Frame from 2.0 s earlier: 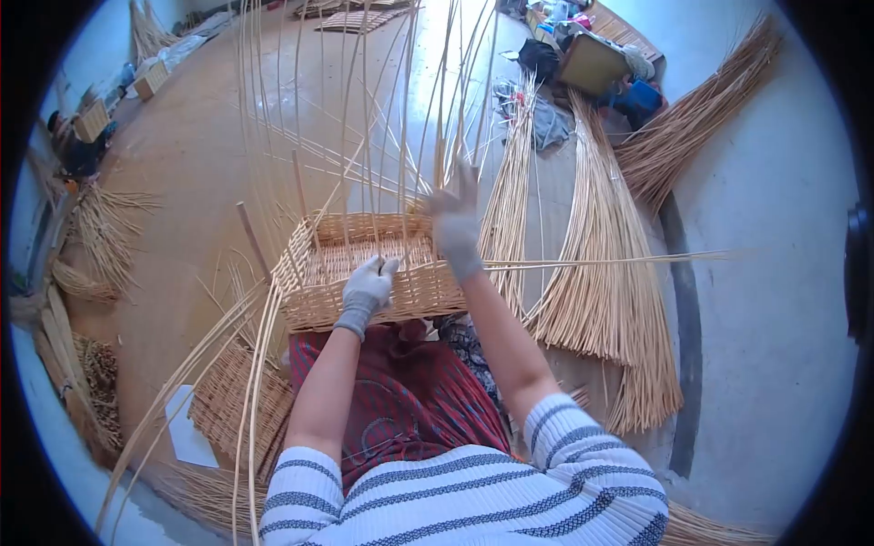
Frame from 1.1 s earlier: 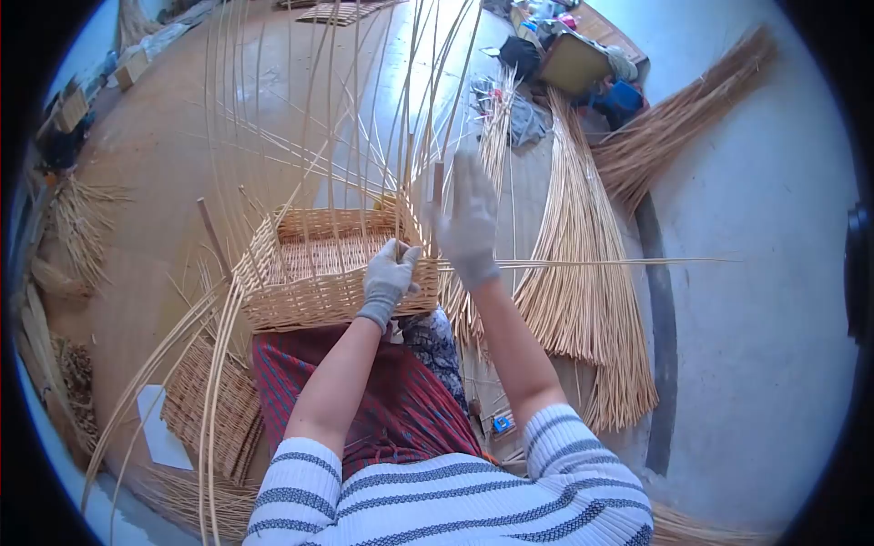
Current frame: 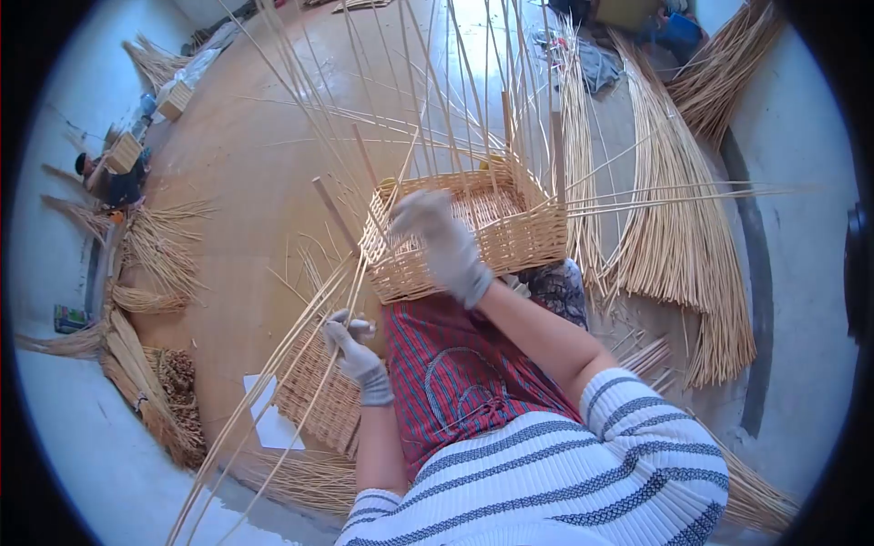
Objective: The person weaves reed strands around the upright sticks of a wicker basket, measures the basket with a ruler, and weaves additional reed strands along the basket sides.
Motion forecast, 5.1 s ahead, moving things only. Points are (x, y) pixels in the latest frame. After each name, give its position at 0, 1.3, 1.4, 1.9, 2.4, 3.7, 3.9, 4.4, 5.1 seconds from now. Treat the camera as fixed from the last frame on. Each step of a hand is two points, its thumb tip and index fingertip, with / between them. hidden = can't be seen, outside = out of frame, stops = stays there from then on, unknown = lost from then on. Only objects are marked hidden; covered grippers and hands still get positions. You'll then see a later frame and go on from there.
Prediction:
wicker basket with upright sticks: (467, 232) (450, 226) (455, 229) (462, 227) (456, 229) (445, 226) (450, 228) stops
left hand: (342, 322)/(356, 311) (456, 222)/(452, 234) (460, 209)/(442, 216) (500, 211)/(492, 203) (517, 223)/(509, 218) (381, 261)/(363, 244) (391, 254)/(375, 238) (376, 258)/(355, 250) (426, 230)/(425, 237)
right hand: (413, 238)/(399, 228) (526, 197)/(533, 171) (544, 209)/(542, 198) (554, 191)/(558, 174) (543, 224)/(551, 188) (488, 219)/(485, 218) (442, 184)/(443, 180) (504, 227)/(501, 223) (504, 200)/(501, 170)

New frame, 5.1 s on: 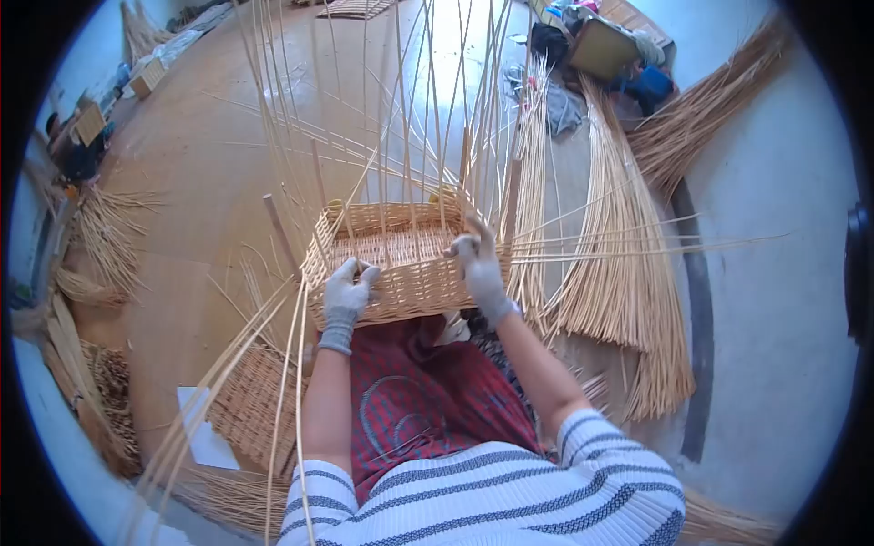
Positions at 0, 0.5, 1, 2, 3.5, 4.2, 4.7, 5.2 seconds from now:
wicker basket with upright sticks: (403, 259) (403, 263) (403, 266) (410, 266) (421, 265) (412, 266) (413, 264) (404, 264)
left hand: (375, 262)/(373, 268) (376, 267)/(371, 274) (425, 248)/(420, 263) (508, 277)/(501, 226) (325, 319)/(306, 287) (335, 315)/(319, 294) (355, 264)/(347, 266) (400, 248)/(397, 263)
right hand: (457, 240)/(458, 209) (461, 259)/(474, 231) (440, 198)/(442, 165) (513, 265)/(517, 234) (318, 223)/(357, 211) (438, 259)/(436, 257) (387, 214)/(388, 183) (428, 191)/(427, 154)

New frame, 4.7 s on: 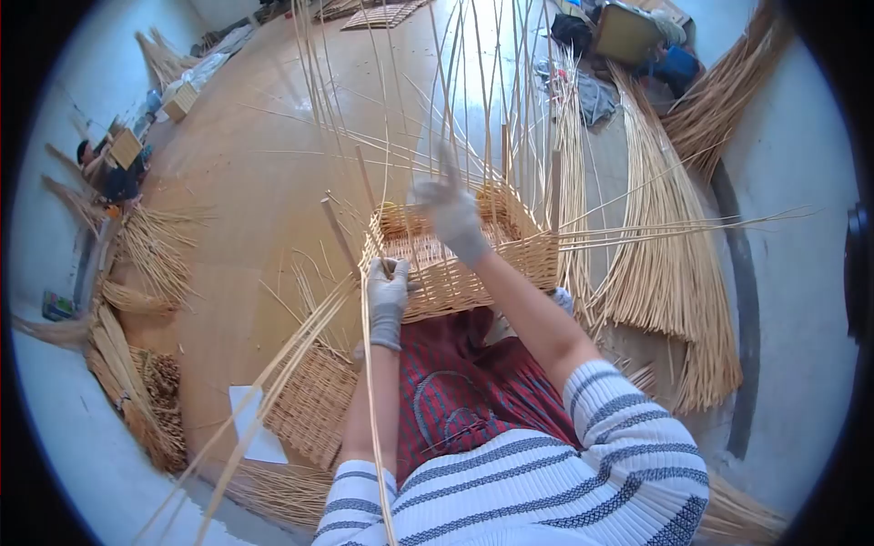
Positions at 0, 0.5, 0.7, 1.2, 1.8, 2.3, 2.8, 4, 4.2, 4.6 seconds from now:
left hand: (402, 260)/(394, 262) (444, 241)/(443, 257) (445, 245)/(441, 263) (494, 269)/(501, 233) (348, 306)/(340, 302) (364, 296)/(367, 264) (382, 292)/(370, 273) (399, 271)/(390, 258) (427, 255)/(426, 262) (424, 233)/(420, 239)
right hand: (429, 210)/(428, 180) (465, 185)/(460, 151) (519, 207)/(521, 194) (547, 200)/(547, 173) (421, 325)/(414, 310) (352, 377)/(365, 370) (464, 285)/(462, 279) (408, 280)/(410, 257) (467, 233)/(475, 211) (512, 238)/(509, 226)

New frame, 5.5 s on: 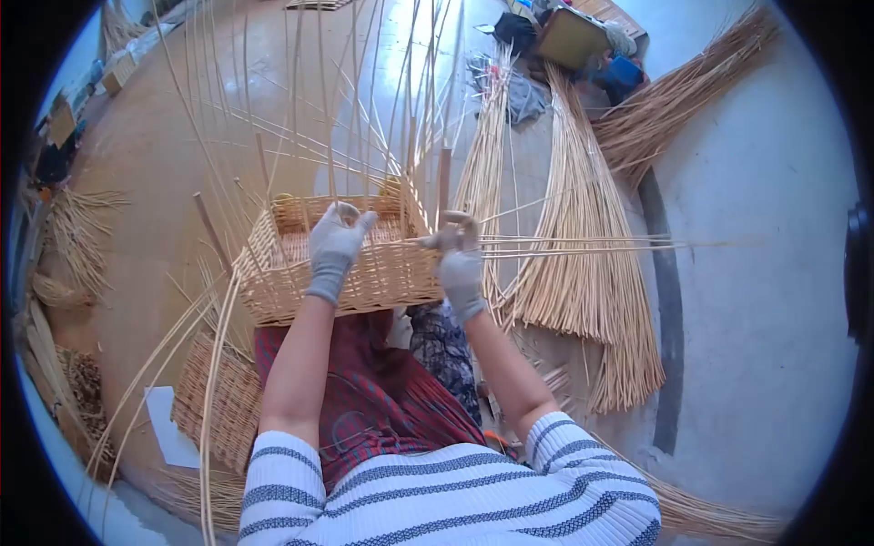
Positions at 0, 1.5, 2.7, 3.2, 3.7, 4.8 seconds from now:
left hand: (368, 219)/(350, 213) (217, 323)/(225, 321) (333, 237)/(330, 255) (394, 266)/(392, 221) (291, 291)/(284, 286) (269, 271)/(259, 265)
right hand: (436, 235)/(437, 224) (257, 327)/(235, 327) (350, 175)/(347, 145) (412, 168)/(419, 146) (406, 258)/(413, 225) (236, 195)/(239, 160)

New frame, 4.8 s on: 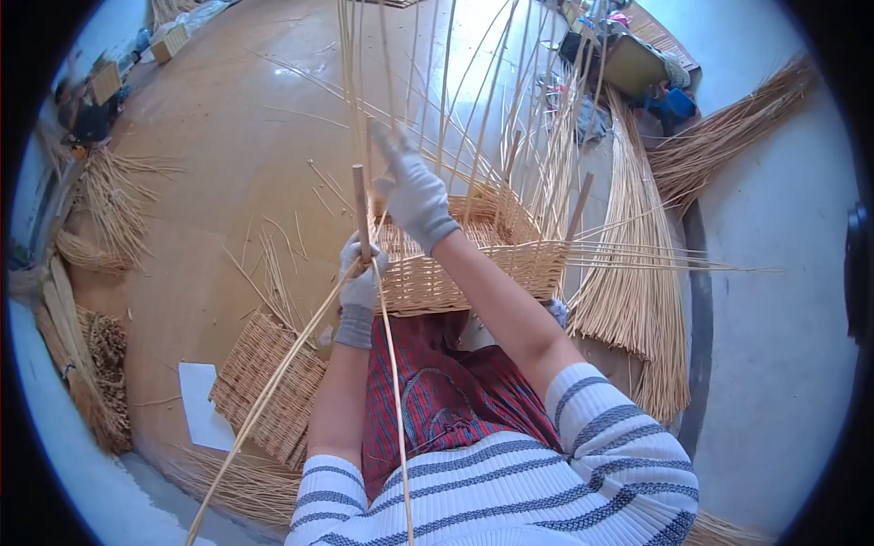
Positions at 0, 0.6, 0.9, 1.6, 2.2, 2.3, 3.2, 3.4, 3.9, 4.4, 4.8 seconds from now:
wicker basket with upright sticks: (462, 255) (466, 253) (467, 252) (473, 258) (484, 253) (490, 252) (476, 252) (481, 250) (471, 255) stops
thin reed strand: hidden hidden hidden hidden (495, 292) (520, 259) (404, 177) (389, 194) hidden hidden hidden
left hand: (384, 257)/(374, 249) (438, 245)/(433, 249) (447, 245)/(436, 242) (525, 263)/(542, 229) (560, 257)/(555, 229) (533, 250)/(527, 233) (374, 292)/(363, 257) (373, 292)/(360, 261) (384, 282)/(366, 260) (410, 243)/(412, 226) (461, 275)/(474, 238)
right hand: (395, 173)/(405, 138) (489, 253)/(497, 238) (516, 207)/(528, 181) (581, 189)/(585, 173) (583, 235)/(575, 214) (570, 226)/(574, 214) (366, 195)/(390, 182) (382, 200)/(396, 188) (463, 242)/(455, 242) (451, 196)/(449, 182) (497, 213)/(505, 189)

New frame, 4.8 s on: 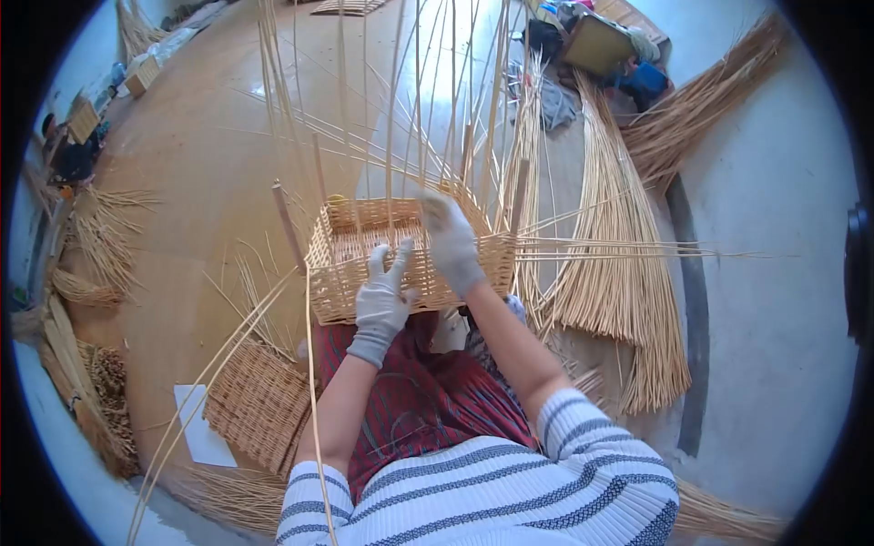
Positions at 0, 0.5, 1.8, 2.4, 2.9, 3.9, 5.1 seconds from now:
left hand: (399, 281)/(404, 243) (451, 268)/(455, 228) (326, 279)/(316, 266) (345, 279)/(325, 259) (427, 277)/(431, 230) (429, 320)/(428, 303) (429, 264)/(431, 227)
right hand: (428, 214)/(433, 188) (496, 185)/(498, 160) (401, 268)/(398, 254) (423, 238)/(428, 224) (463, 213)/(470, 182) (310, 327)/(278, 318) (509, 227)/(508, 221)

